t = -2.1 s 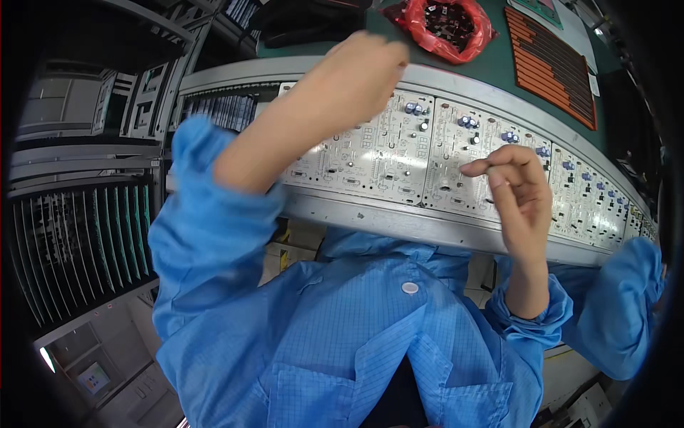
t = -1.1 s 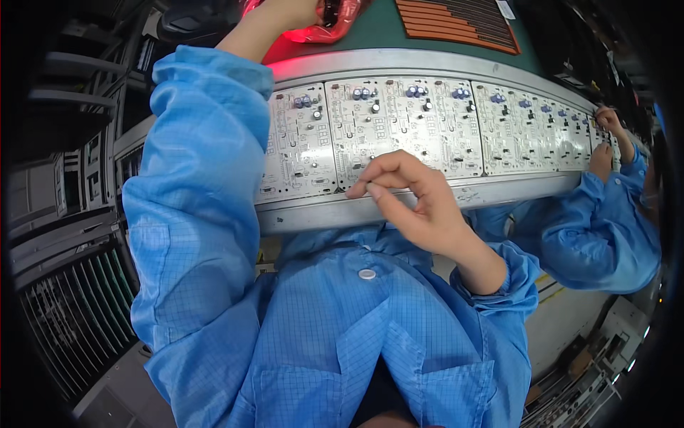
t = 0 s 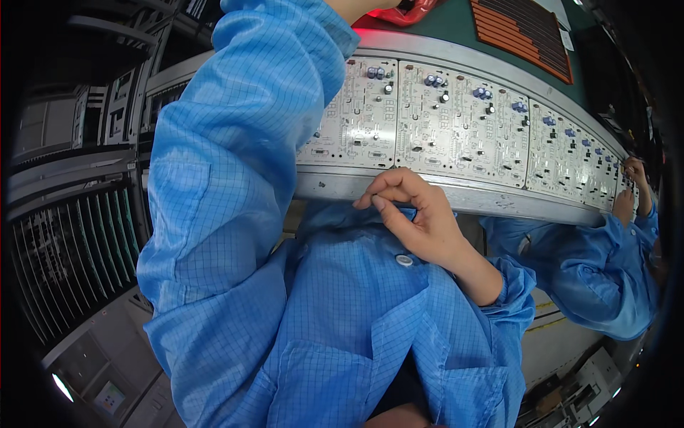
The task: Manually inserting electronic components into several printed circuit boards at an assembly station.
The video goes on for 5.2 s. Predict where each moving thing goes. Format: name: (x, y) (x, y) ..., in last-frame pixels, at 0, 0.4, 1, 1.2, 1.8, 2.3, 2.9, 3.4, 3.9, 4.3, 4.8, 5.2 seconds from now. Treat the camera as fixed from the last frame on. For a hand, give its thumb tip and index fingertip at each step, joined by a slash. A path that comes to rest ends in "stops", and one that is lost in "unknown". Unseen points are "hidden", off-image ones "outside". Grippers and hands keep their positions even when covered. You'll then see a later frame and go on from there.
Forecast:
small black component with metal leads: hidden hidden (272, 93) (269, 100) hidden hidden hidden hidden hidden hidden hidden (409, 154)
tiny dark cylindrical capacitor: (373, 196) (377, 193) (339, 84) (351, 60) (449, 100) (462, 147) (351, 244) (365, 241) (368, 243) (369, 231) (382, 227) (405, 206)
left hand: outside outside (265, 91)/(274, 86) (265, 99)/(274, 96) (255, 85)/(261, 80) (230, 75)/(238, 72) (280, 140)/(281, 131) (284, 125)/(283, 120) (316, 136)/(314, 125) (339, 179)/(336, 164) (386, 135)/(386, 124) (404, 145)/(399, 144)
right hand: (380, 204)/(372, 192) (385, 199)/(378, 187) (340, 90)/(340, 78) (353, 67)/(350, 54) (449, 104)/(448, 93) (466, 153)/(460, 137) (360, 251)/(355, 242) (371, 248)/(368, 243) (373, 250)/(371, 244) (374, 239)/(370, 231) (384, 235)/(380, 223) (408, 213)/(403, 200)

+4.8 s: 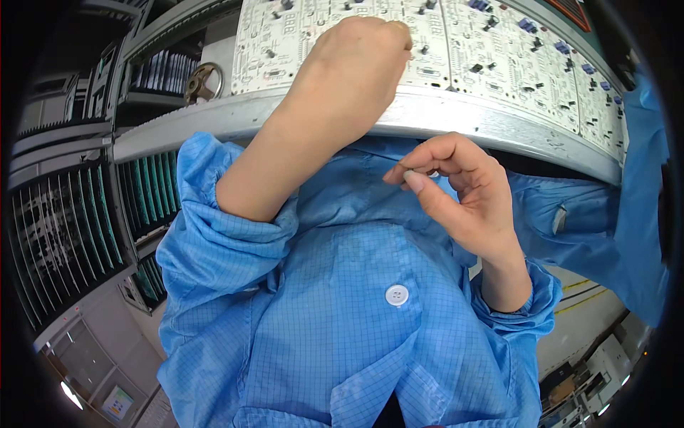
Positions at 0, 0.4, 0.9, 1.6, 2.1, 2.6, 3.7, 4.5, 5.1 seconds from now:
small black component with metal leads: hidden (439, 67) (439, 61) (426, 52) hidden hidden hidden hidden hidden
tiny dark cylindrical capacitor: (407, 171) (441, 138) (479, 98) (472, 87) (456, 123) hidden hidden hidden hidden
left hand: (404, 53)/(402, 43) (433, 50)/(424, 57) (435, 43)/(429, 55) (423, 42)/(420, 43) (407, 46)/(414, 41) (407, 52)/(413, 45) (444, 70)/(480, 62) (366, 46)/(364, 9) (295, 94)/(279, 51)
right hand: (411, 183)/(405, 166) (445, 148)/(437, 129) (484, 102)/(476, 86) (476, 94)/(475, 74) (460, 129)/(459, 112) (439, 152)/(438, 126) (551, 112)/(554, 98) (489, 131)/(500, 111) (454, 135)/(462, 117)

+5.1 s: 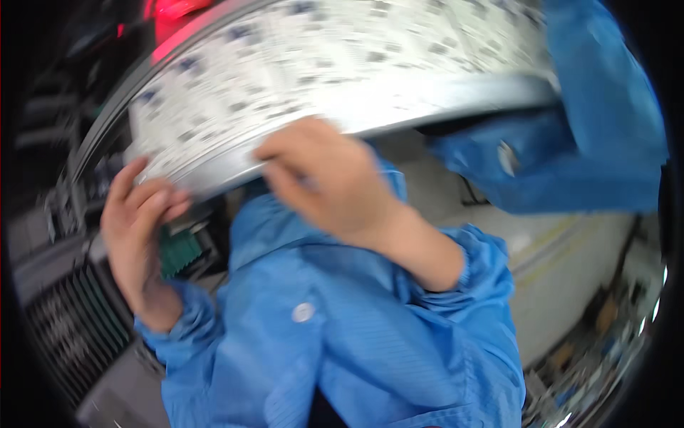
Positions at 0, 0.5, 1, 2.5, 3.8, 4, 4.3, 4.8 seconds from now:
small black component with metal leads: hidden (182, 171) (164, 165) hidden (167, 163) (165, 151) (162, 159) hidden
tiny dark cylindrical capacitor: hidden (256, 129) (226, 75) (227, 95) (224, 75) (221, 63) (237, 19) (249, 11)
left hand: (161, 192)/(150, 158) (168, 174)/(173, 140) (157, 171)/(162, 140) (157, 163)/(164, 152) (160, 168)/(168, 156) (161, 161)/(167, 148) (159, 166)/(160, 153) (164, 172)/(160, 161)
right hand: (272, 168)/(262, 152) (263, 136)/(251, 120) (229, 82)/(224, 68) (232, 94)/(223, 83) (226, 80)/(225, 64) (228, 62)/(223, 51) (244, 19)/(240, 6) (256, 14)/(250, 1)

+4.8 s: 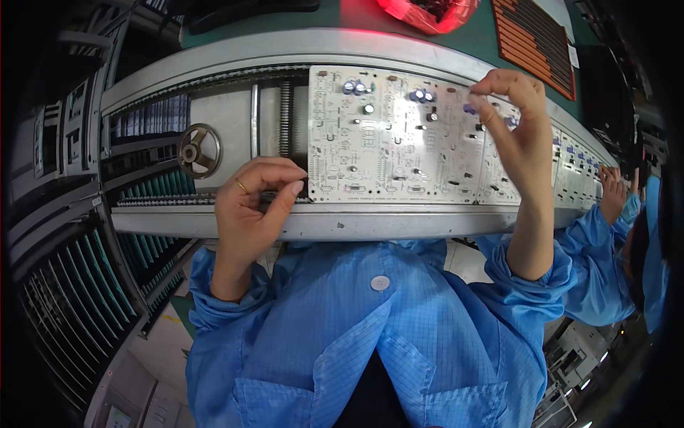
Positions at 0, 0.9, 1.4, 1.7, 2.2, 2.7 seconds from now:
small black component with metal leads: hidden hidden (314, 199) (312, 198) (336, 165) (348, 166)
tiny dark cylindrical capacitor: (469, 94) (384, 103) (385, 108) (384, 106) hidden hidden
right hand: (474, 104)/(478, 88) (396, 114)/(394, 98) (399, 116)/(395, 104) (399, 116)/(393, 107) (492, 99)/(490, 74) (494, 137)/(495, 111)

